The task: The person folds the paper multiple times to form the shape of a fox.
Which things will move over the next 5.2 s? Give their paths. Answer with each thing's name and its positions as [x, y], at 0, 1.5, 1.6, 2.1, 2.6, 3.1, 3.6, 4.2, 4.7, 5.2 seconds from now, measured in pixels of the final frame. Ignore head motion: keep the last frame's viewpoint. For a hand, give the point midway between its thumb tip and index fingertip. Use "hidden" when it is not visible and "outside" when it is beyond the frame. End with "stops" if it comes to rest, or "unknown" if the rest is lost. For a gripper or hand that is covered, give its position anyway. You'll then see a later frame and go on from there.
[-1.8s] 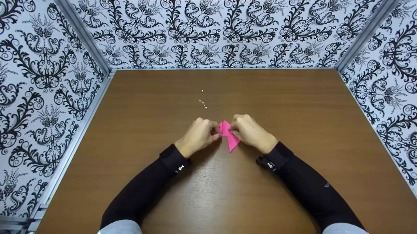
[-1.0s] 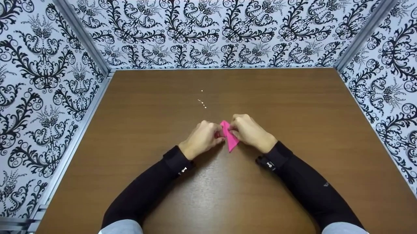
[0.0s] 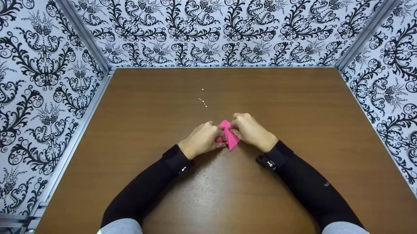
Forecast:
left hand: [225, 146] [227, 148] [227, 148] [226, 146] [223, 130] [225, 129] [221, 132] [213, 137] [208, 141] [207, 143]

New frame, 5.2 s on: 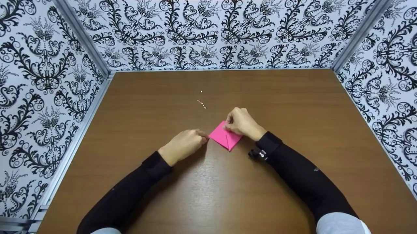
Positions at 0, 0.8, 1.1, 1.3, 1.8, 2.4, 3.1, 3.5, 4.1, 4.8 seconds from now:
folded pink paper: [227, 136] [226, 136] [226, 135] [226, 135] [226, 135] [227, 134] [227, 131] [228, 122] [230, 110] [230, 104]
left hand: [207, 143] [226, 149] [229, 153] [230, 153] [229, 154] [228, 155] [229, 152] [227, 144] [219, 129] [214, 124]
right hand: [227, 128] [226, 129] [226, 129] [226, 129] [224, 126] [224, 123] [227, 118] [230, 109] [233, 98] [233, 96]

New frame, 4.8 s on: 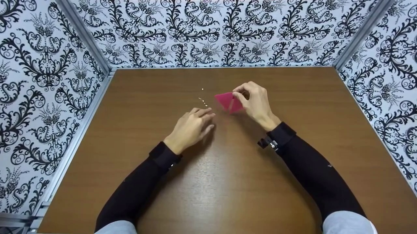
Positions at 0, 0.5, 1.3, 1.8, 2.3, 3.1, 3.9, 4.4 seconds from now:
folded pink paper: [231, 102] [230, 103] [227, 117] stops
left hand: [215, 122] [211, 118] [208, 116] [209, 117] [218, 125] [221, 135] stops
right hand: [235, 94] [235, 101] [231, 129] [232, 129] [235, 117] [232, 116] [231, 128] [229, 131]

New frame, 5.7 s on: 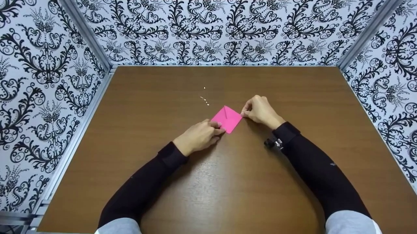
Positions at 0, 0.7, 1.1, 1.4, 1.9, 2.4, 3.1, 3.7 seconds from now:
left hand: [223, 137] [223, 136] [224, 135] [226, 131] [230, 130] [227, 130] [213, 120] [210, 119]
right hand: [242, 116] [233, 128] stops

